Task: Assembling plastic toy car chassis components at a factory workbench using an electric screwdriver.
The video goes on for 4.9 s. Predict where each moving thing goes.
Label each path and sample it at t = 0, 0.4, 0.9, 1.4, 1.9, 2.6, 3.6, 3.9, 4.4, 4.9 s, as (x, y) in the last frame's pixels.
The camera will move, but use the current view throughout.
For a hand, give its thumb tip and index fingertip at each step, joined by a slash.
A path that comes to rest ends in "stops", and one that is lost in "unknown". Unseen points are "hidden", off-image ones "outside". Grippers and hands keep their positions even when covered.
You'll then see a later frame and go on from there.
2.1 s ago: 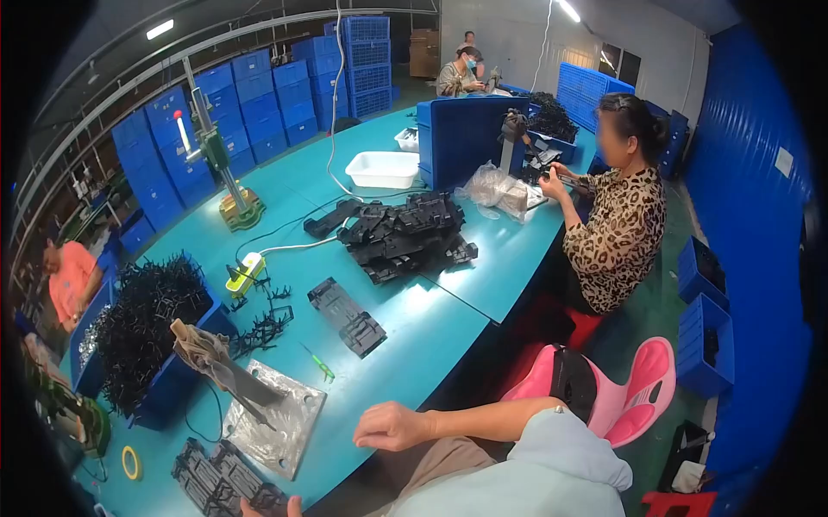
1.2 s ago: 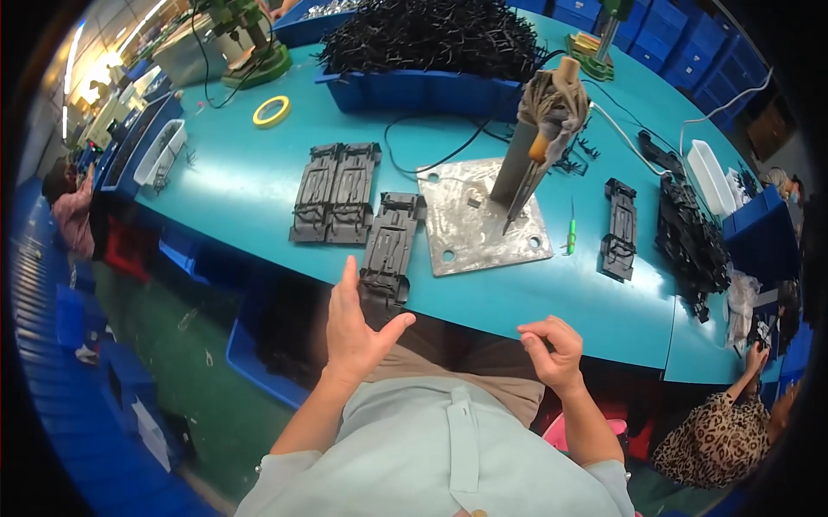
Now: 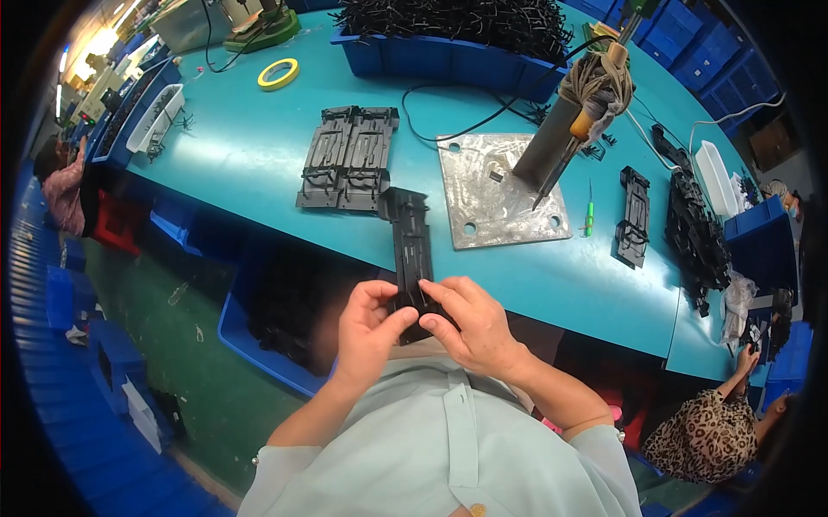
black plastic toy car chassis: (411, 262) (398, 289) (455, 307) (505, 309) (525, 302) (553, 312) (550, 284) (543, 260) (545, 233) (549, 229)
left hand: (410, 312)/(395, 291) (434, 358)/(431, 332) (418, 333)/(429, 332) (461, 330)/(469, 321) (471, 291)/(483, 301) (488, 300)/(497, 309) (490, 260)/(504, 276) (488, 230)/(502, 249) (494, 197)/(507, 217) (501, 187)/(515, 207)
right hand: (426, 320)/(431, 285) (437, 317)/(424, 321) (476, 328)/(459, 331) (504, 334)/(489, 332) (521, 324)/(504, 312) (533, 338)/(520, 320) (538, 305)/(521, 294) (535, 278)/(516, 269) (539, 248)/(521, 234) (542, 247)/(524, 234)

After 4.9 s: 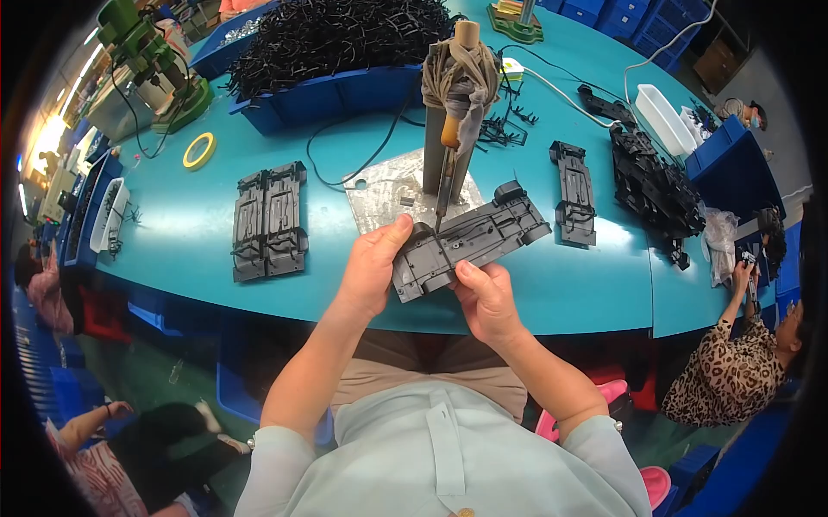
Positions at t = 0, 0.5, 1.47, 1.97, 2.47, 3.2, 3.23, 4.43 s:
black plastic toy car chassis: (468, 242) (469, 239) (468, 240) (467, 240) (467, 237) (411, 236) (412, 239) (470, 246)
right hand: (463, 263)/(445, 254) (462, 261)/(445, 249) (458, 260)/(444, 250) (458, 260)/(445, 250) (458, 258)/(444, 247) (407, 268)/(395, 261) (397, 271)/(386, 263) (459, 270)/(446, 255)

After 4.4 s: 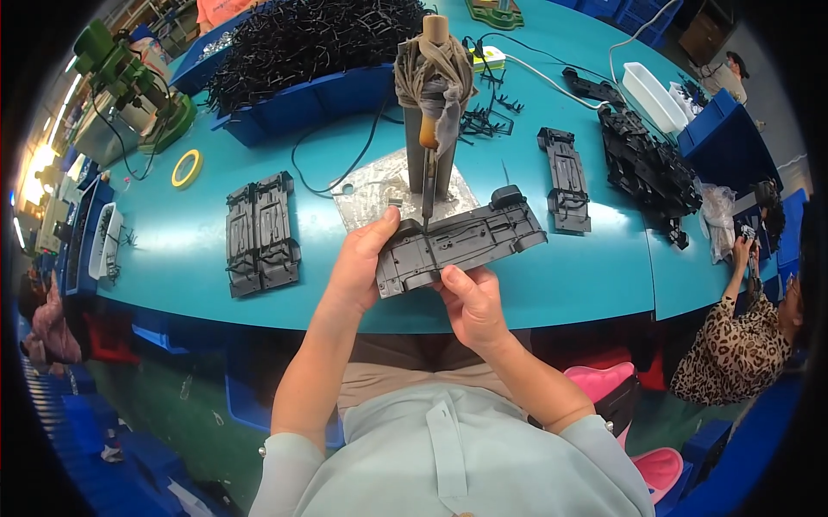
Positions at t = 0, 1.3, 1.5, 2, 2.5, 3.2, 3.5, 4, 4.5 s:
black plastic toy car chassis: (461, 243) (453, 241) (451, 237) stops
right hand: (451, 269)/(437, 254) (452, 262)/(436, 253) (451, 257)/(434, 253) (446, 250)/(429, 249) (444, 251)/(428, 246) unknown

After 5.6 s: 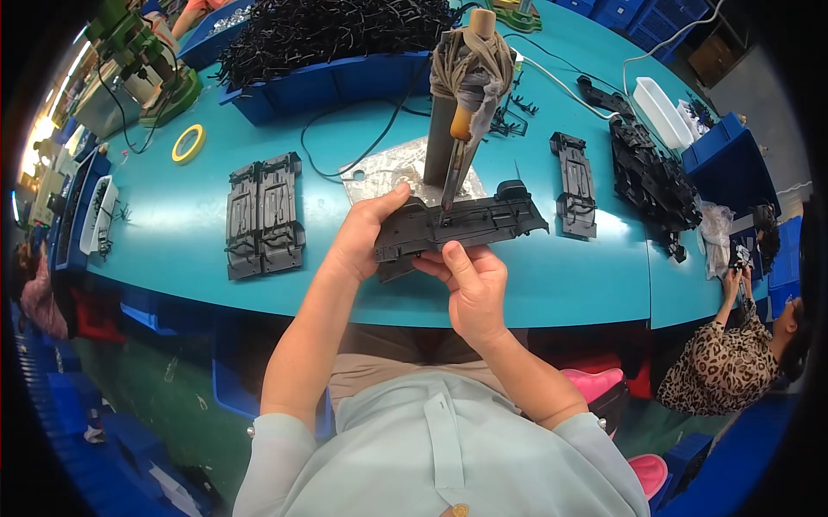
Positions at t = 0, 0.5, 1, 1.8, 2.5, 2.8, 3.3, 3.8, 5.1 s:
black plastic toy car chassis: (458, 227) (465, 242) (463, 233) (460, 213) (459, 211) (460, 212) (461, 212) (463, 214) (563, 276)
left hand: (401, 184)/(422, 203) (402, 211)/(421, 225) (401, 196)/(420, 211) (401, 173)/(418, 195) (401, 173)/(421, 197) (404, 174)/(421, 197) (404, 175)/(422, 197) (409, 178)/(424, 198) (500, 295)/(515, 285)
right hand: (455, 242)/(440, 237) (464, 264)/(450, 270) (462, 250)/(445, 257) (461, 227)/(441, 235) (459, 226)/(440, 234) (459, 225)/(442, 234) (460, 224)/(442, 234) (463, 225)/(445, 235) (547, 295)/(544, 283)

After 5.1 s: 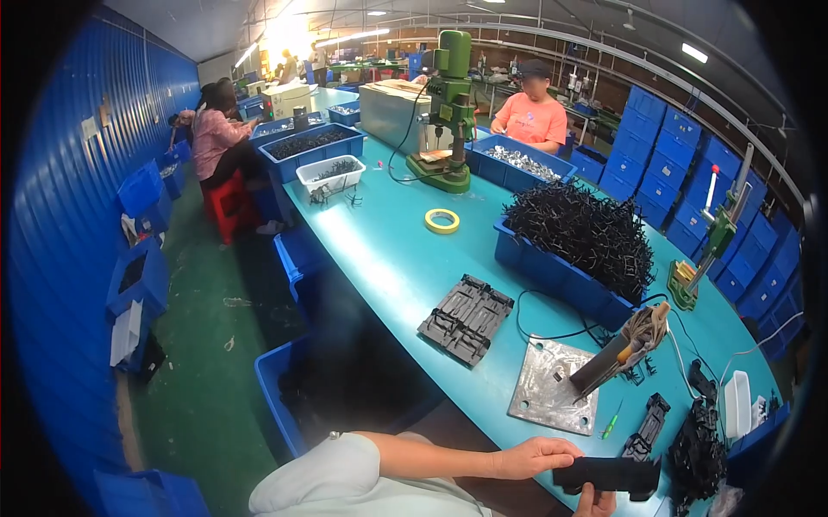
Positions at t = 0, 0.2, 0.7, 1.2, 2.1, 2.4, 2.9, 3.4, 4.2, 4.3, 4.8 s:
black plastic toy car chassis: (607, 474) (602, 486) (552, 483) (527, 504) (515, 490) (528, 495) (523, 486) (523, 489) (541, 484) (545, 484) (552, 489)
left hand: (567, 464)/(577, 464) (577, 456)/(581, 431) (588, 447)/(587, 455) (557, 473)/(564, 472) (539, 448)/(541, 449) (539, 458)/(541, 459) (529, 461)/(534, 461) (528, 465)/(534, 464) (542, 467)/(550, 463) (553, 465)/(560, 461) (549, 467)/(561, 455)
right hand: (587, 485)/(591, 476) (599, 480)/(608, 474) (576, 492)/(576, 483) (571, 487)/(571, 486) (552, 464)/(551, 463) (545, 481)/(556, 480) (538, 482)/(552, 478) (538, 486)/(548, 483) (555, 482)/(570, 479) (558, 482)/(574, 477) (560, 480)/(572, 465)

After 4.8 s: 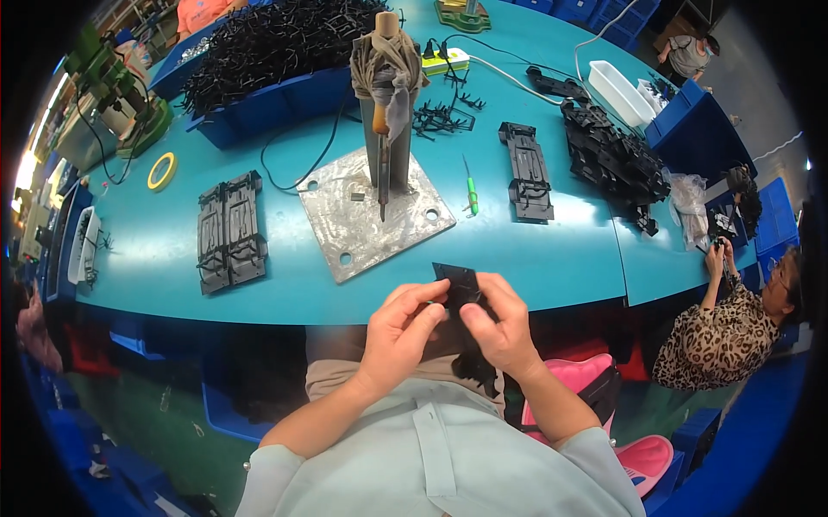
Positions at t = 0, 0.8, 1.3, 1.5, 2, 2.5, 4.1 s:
black plastic toy car chassis: (466, 323) (428, 327) (412, 310) (405, 301) (399, 297) (396, 299) (380, 300)
left hand: (436, 305)/(439, 279) (390, 290)/(399, 275) (372, 257)/(386, 247) (370, 242)/(384, 237) (366, 231)/(382, 230) (361, 227)/(380, 230) (336, 238)/(355, 237)
right hand: (464, 308)/(462, 280) (445, 272)/(432, 273) (435, 247)/(424, 254) (435, 238)/(425, 247) (436, 231)/(425, 240) (435, 228)/(428, 240) (409, 222)/(401, 236)

